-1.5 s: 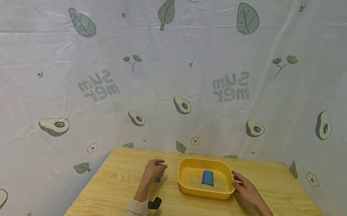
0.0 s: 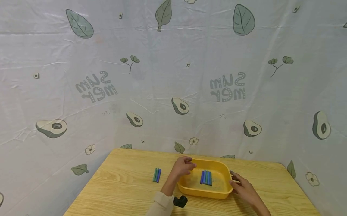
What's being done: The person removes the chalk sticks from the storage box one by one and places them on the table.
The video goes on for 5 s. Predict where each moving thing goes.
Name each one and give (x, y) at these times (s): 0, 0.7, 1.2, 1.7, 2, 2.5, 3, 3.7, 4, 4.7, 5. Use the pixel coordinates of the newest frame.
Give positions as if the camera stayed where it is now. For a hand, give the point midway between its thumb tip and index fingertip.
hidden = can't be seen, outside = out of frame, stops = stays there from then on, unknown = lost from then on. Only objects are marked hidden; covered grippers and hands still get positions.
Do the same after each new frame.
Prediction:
dark blue chalk stick: (202, 177) (202, 177) (202, 177) (202, 177) (202, 177) (201, 178) (201, 177) (201, 177) (201, 173) (193, 167) (190, 165)
left hand: (198, 163) (205, 166) (207, 170) (207, 174) (206, 174) (205, 175) (206, 176) (205, 176) (206, 172) (198, 164) (195, 162)

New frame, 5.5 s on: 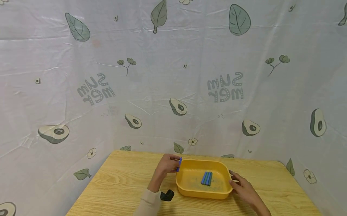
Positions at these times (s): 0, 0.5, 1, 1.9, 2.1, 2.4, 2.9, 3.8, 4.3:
dark blue chalk stick: (179, 164) (168, 165) (160, 168) (154, 172) (153, 173) stops
left hand: (184, 162) (172, 162) (164, 165) (156, 170) (155, 171) (155, 172) (156, 172) (159, 166) (170, 162)

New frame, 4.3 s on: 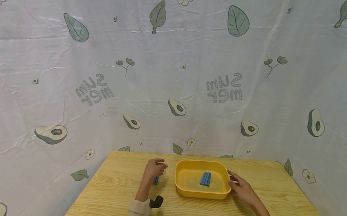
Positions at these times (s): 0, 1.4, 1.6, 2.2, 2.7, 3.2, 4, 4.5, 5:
left hand: (169, 163) (198, 160) (201, 161) (205, 165) (208, 171) (209, 174) (205, 177) (207, 174) (207, 173)

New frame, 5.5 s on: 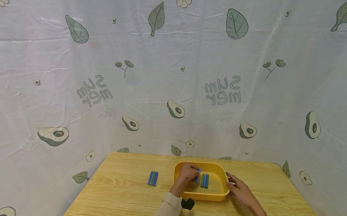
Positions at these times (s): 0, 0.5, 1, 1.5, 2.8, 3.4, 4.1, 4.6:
light blue chalk stick: (198, 176) (194, 172) (185, 168) (179, 167) (159, 173) (152, 176) (148, 176) (148, 178)
left hand: (203, 173) (199, 169) (190, 164) (184, 164) (164, 170) (155, 172) (151, 174) (151, 175)

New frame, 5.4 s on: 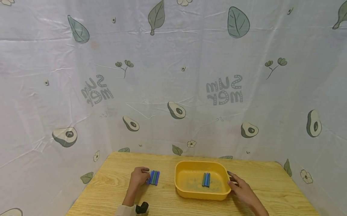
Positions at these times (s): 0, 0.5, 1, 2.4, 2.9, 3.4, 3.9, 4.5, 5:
left hand: (152, 173) (153, 171) (157, 169) (179, 164) (190, 164) (198, 166) (202, 168) (205, 175) (208, 177)

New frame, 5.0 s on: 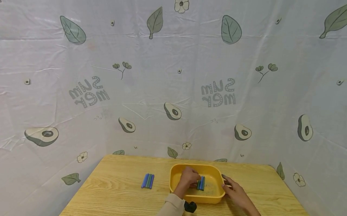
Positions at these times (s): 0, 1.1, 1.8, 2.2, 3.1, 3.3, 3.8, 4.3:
green chalk stick: (198, 184) (199, 182) (198, 180) (198, 179) (194, 172) (190, 170) (180, 167) (172, 168)
left hand: (203, 179) (203, 178) (203, 177) (202, 177) (199, 168) (195, 166) (185, 163) (176, 164)

